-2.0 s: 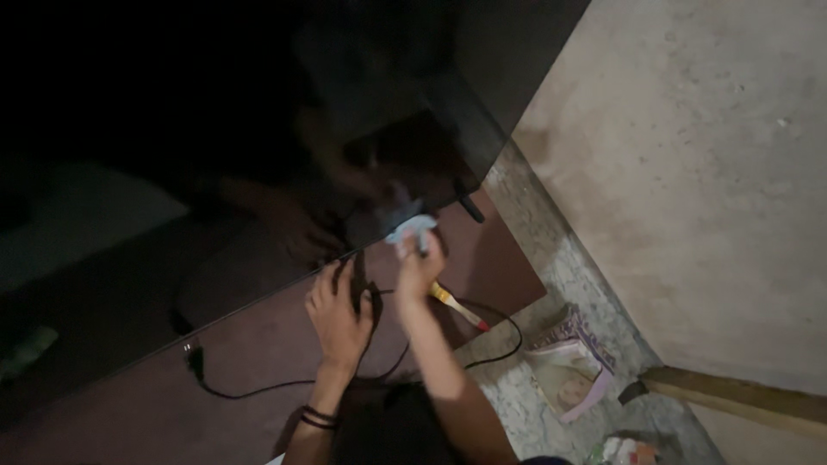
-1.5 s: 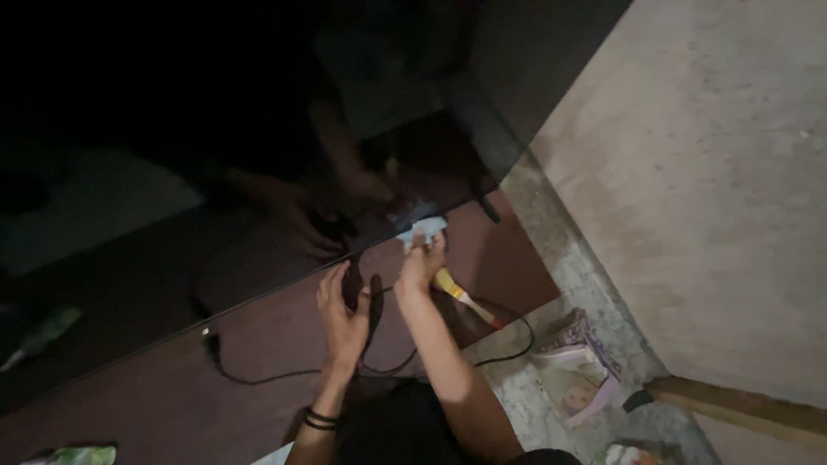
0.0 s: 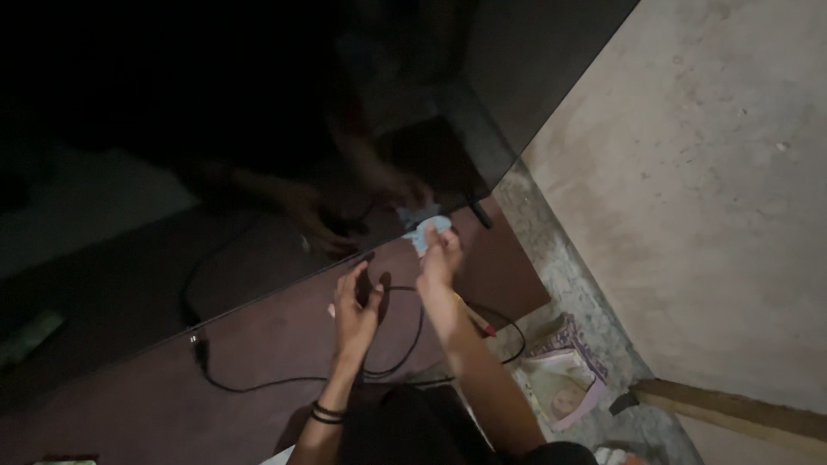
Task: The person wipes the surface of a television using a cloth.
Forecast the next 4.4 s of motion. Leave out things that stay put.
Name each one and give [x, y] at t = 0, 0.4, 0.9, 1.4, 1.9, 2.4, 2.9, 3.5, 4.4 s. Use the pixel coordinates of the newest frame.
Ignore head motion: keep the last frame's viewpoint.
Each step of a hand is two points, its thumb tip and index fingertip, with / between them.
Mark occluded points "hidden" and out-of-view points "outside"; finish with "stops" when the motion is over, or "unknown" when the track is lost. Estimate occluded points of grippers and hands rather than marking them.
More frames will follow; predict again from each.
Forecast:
light blue cloth: [429, 232] [454, 218] [477, 208] [455, 217] [417, 238] [364, 263] [341, 280] [368, 280] [372, 262]
left hand: [381, 286]/[366, 262] [384, 288]/[372, 263] [384, 293]/[372, 268] [372, 298]/[360, 277] [352, 301]/[338, 284] [344, 301]/[330, 286] [351, 272]/[366, 282] [385, 286]/[386, 283] [378, 267]/[384, 263]
right hand: [431, 226]/[437, 223] [448, 218]/[462, 211] [478, 204]/[487, 194] [448, 217]/[460, 209] [418, 237]/[429, 229] [355, 263]/[372, 252] [369, 273]/[356, 268] [400, 251]/[398, 243] [395, 257]/[399, 250]

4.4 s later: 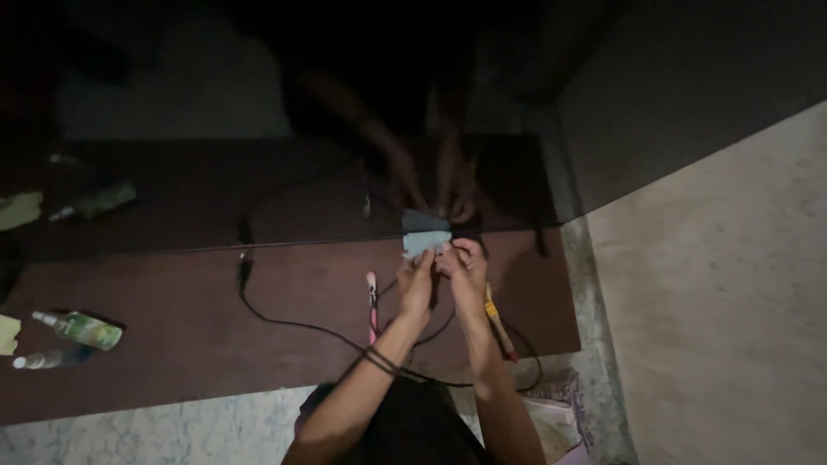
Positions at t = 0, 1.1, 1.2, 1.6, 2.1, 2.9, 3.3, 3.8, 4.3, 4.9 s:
light blue cloth: [425, 243] [371, 247] [342, 247] [286, 249] [242, 253] [193, 257] [192, 256] [209, 258] [125, 259] [116, 256]
left hand: [430, 250]/[434, 248] [379, 245]/[368, 235] [352, 249]/[348, 241] [301, 242]/[299, 237] [251, 247]/[245, 240] [204, 251]/[203, 245] [201, 253]/[200, 247] [219, 255]/[209, 246] [140, 255]/[129, 249] [132, 255]/[118, 248]
right hand: [449, 247]/[453, 243] [440, 244]/[443, 235] [436, 244]/[438, 234] [401, 258]/[398, 251] [349, 262]/[349, 256] [296, 271]/[294, 264] [281, 271]/[279, 266] [278, 271]/[276, 265] [272, 272]/[271, 267] [233, 284]/[232, 273]

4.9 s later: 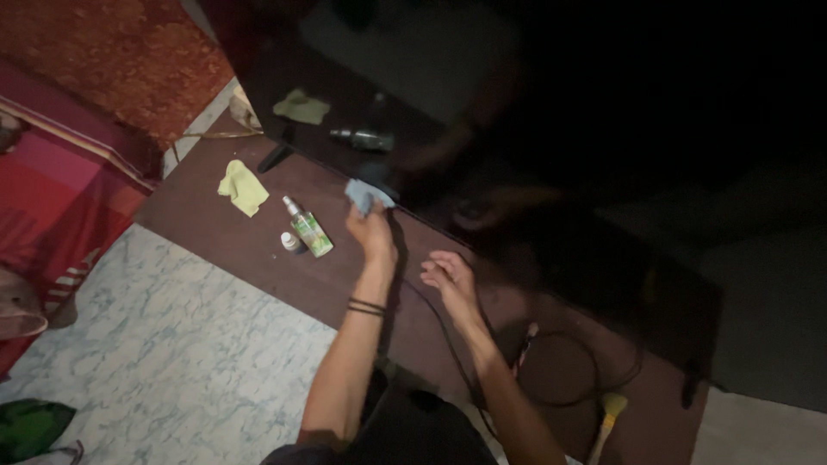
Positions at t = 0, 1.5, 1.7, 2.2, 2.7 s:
light blue cloth: [368, 195] [321, 173] [316, 174] [309, 164] [293, 152]
left hand: [378, 200]/[373, 189] [332, 175]/[332, 169] [334, 181]/[327, 172] [331, 181]/[307, 162] [317, 172]/[286, 150]
right hand: [432, 265]/[432, 255] [385, 255]/[386, 245] [388, 248]/[386, 237] [390, 247]/[391, 240] [392, 247]/[391, 240]

